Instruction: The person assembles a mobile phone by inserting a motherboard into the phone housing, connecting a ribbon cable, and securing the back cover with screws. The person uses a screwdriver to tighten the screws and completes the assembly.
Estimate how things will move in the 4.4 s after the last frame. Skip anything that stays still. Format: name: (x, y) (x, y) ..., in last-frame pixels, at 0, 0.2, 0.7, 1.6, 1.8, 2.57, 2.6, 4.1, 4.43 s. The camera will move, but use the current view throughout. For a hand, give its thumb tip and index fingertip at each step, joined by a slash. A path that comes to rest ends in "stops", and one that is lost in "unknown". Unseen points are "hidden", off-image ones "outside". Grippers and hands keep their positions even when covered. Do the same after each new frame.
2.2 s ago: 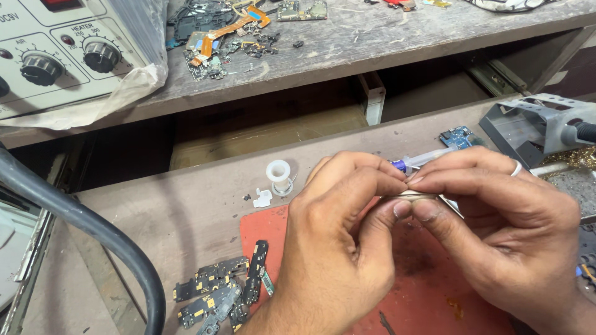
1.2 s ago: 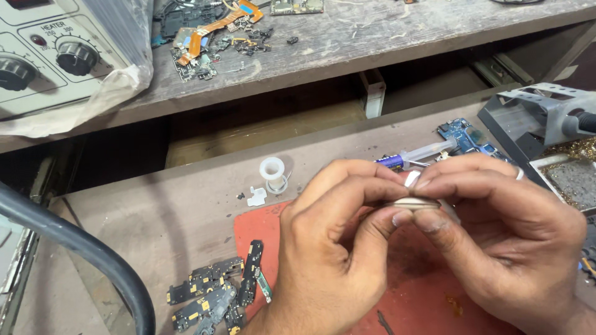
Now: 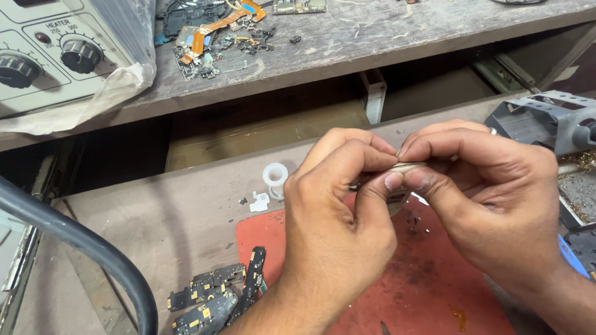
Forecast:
beige mobile phone body: (402, 174) (399, 177) (413, 169) (409, 165) (386, 177) (411, 211) (411, 212) (356, 220) (356, 220)
black phone battery: hidden hidden (478, 211) (478, 211) (478, 211) (478, 211) (478, 211) (495, 225) (489, 214)
left hand: (383, 173)/(391, 169) (376, 176)/(387, 170) (403, 184)/(398, 156) (388, 164)/(371, 126) (382, 160)/(372, 139) (407, 209)/(403, 189) (407, 210)/(403, 190) (502, 254)/(464, 221) (496, 235)/(465, 202)
right hand: (410, 172)/(406, 156) (409, 170)/(405, 158) (464, 150)/(467, 134) (473, 166)/(461, 148) (521, 141)/(509, 117) (537, 142)/(528, 131) (536, 141)/(527, 131) (473, 162)/(484, 156) (515, 100)/(534, 99)

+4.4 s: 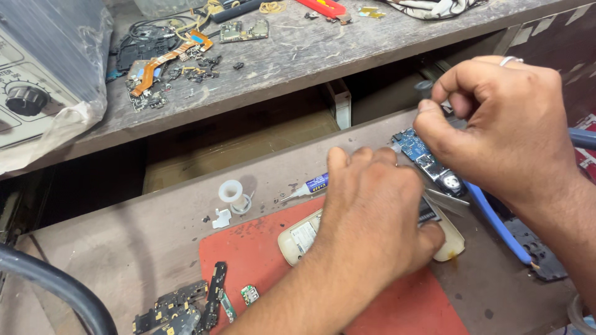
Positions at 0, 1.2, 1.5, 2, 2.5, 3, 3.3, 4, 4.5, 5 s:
black and teal screwdriver: hidden (516, 81) (530, 75) (490, 113) (482, 123) (498, 112) (495, 111) (499, 112) (418, 137) (401, 153)
black phone battery: (426, 213) (422, 181) (419, 177) (419, 177) (419, 177) (419, 177) (419, 177) (419, 177) hidden hidden
metal tweezers: (445, 197) (421, 216) (446, 194) (442, 188) (442, 188) (442, 188) (442, 188) (442, 188) hidden hidden
tiny screw: hidden hidden hidden hidden hidden hidden hidden hidden (337, 184) (345, 197)
left hand: (430, 233)/(403, 205) (395, 176)/(406, 187) (405, 159)/(419, 173) (391, 191)/(398, 189) (402, 202)/(399, 204) (394, 191)/(396, 199) (396, 201)/(396, 203) (396, 174)/(394, 170) (331, 184)/(326, 181) (338, 199)/(345, 194)
right hand: (433, 110)/(448, 108) (552, 53)/(531, 58) (587, 56)/(540, 67) (484, 111)/(507, 70) (475, 121)/(494, 81) (498, 107)/(524, 64) (498, 105)/(523, 63) (498, 103)/(518, 66) (409, 150)/(439, 87) (395, 163)/(428, 102)

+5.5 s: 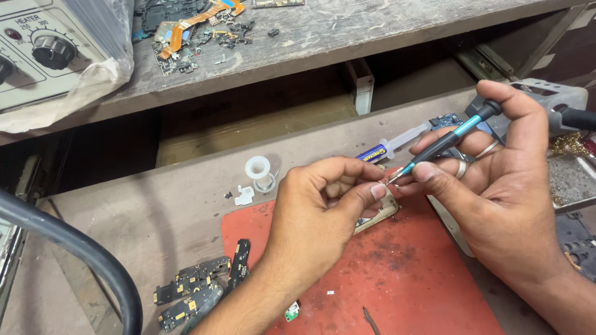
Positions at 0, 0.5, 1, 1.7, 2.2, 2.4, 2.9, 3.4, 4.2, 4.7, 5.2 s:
beige mobile phone body: (376, 213) (376, 213) (376, 213) (376, 213) (376, 213) (376, 213) (376, 213) (376, 213) (376, 213) (369, 206) (364, 210)
black and teal screwdriver: (444, 142) (449, 143) (456, 141) (455, 141) (468, 138) (457, 152) (441, 167) (436, 162) (465, 151) (422, 179) (405, 192)
left hand: (379, 187)/(384, 179) (383, 184)/(389, 169) (383, 184)/(387, 168) (391, 190)/(387, 162) (387, 190)/(388, 167) (384, 192)/(396, 172) (392, 191)/(400, 176) (394, 185)/(399, 171) (377, 171)/(378, 153) (367, 227)/(361, 188) (371, 228)/(355, 197)
right hand: (430, 169)/(481, 90) (431, 166)/(482, 88) (438, 160)/(496, 89) (440, 160)/(496, 90) (448, 160)/(506, 86) (452, 174)/(458, 103) (420, 191)/(409, 182) (417, 178)/(400, 182) (449, 155)/(424, 162) (408, 193)/(393, 114) (414, 200)/(384, 98)

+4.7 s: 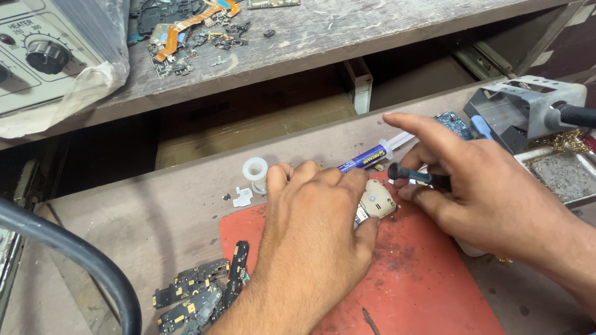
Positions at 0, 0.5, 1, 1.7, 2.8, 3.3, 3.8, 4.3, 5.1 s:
black and teal screwdriver: (421, 178) (404, 191) (419, 186) (414, 195) (433, 147) (424, 157) (422, 160) (417, 170) (418, 167)
right hand: (407, 192)/(390, 114) (413, 199)/(381, 97) (418, 197)/(395, 112) (415, 207)/(393, 139) (427, 176)/(460, 88) (420, 186)/(440, 106) (417, 190)/(439, 109) (432, 163)/(432, 126) (440, 160)/(437, 135)

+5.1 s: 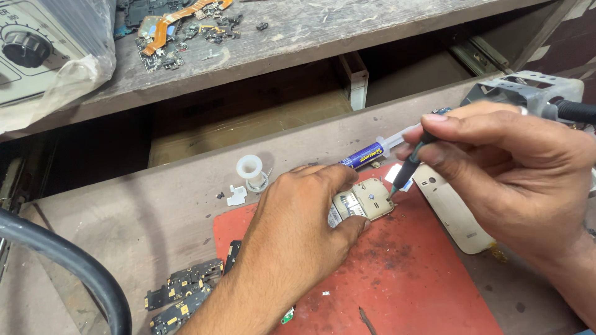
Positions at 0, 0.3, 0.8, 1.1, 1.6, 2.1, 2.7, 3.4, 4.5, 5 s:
black and teal screwdriver: (412, 162) (414, 160) (419, 166) (417, 162) (415, 167) (411, 168) (419, 170) (476, 171) (404, 165) (402, 165)
right hand: (434, 155)/(431, 130) (442, 156)/(438, 130) (430, 152)/(442, 124) (435, 157)/(444, 125) (424, 164)/(431, 134) (411, 162)/(425, 129) (417, 161)/(438, 121) (448, 186)/(445, 176) (406, 179)/(402, 166) (394, 179)/(383, 173)

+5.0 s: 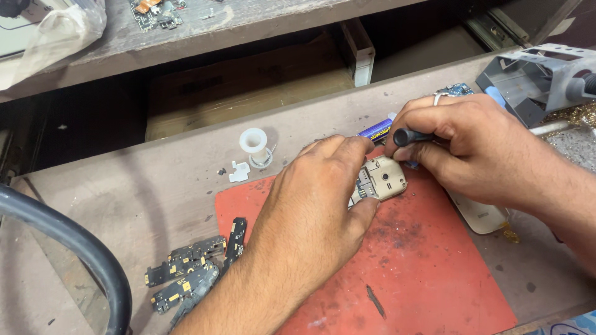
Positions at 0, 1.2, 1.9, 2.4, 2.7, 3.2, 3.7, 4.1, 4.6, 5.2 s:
black and teal screwdriver: (416, 138) (442, 98) (436, 92) (431, 98) (422, 105) (419, 110) (412, 109) (410, 115) (405, 116) (415, 118)
left hand: (374, 204)/(363, 153) (372, 204)/(361, 155) (373, 203)/(366, 149) (372, 204)/(364, 156) (374, 203)/(366, 154) (374, 204)/(368, 153) (373, 203)/(368, 155) (371, 205)/(364, 159) (372, 204)/(367, 162) (370, 207)/(358, 171)
right hand: (407, 153)/(395, 147) (419, 113)/(402, 108) (428, 118)/(470, 17) (424, 121)/(460, 34) (415, 127)/(445, 45) (414, 130)/(442, 51) (413, 117)/(427, 54) (424, 100)/(432, 64) (423, 99)/(429, 70) (423, 96)/(436, 61)

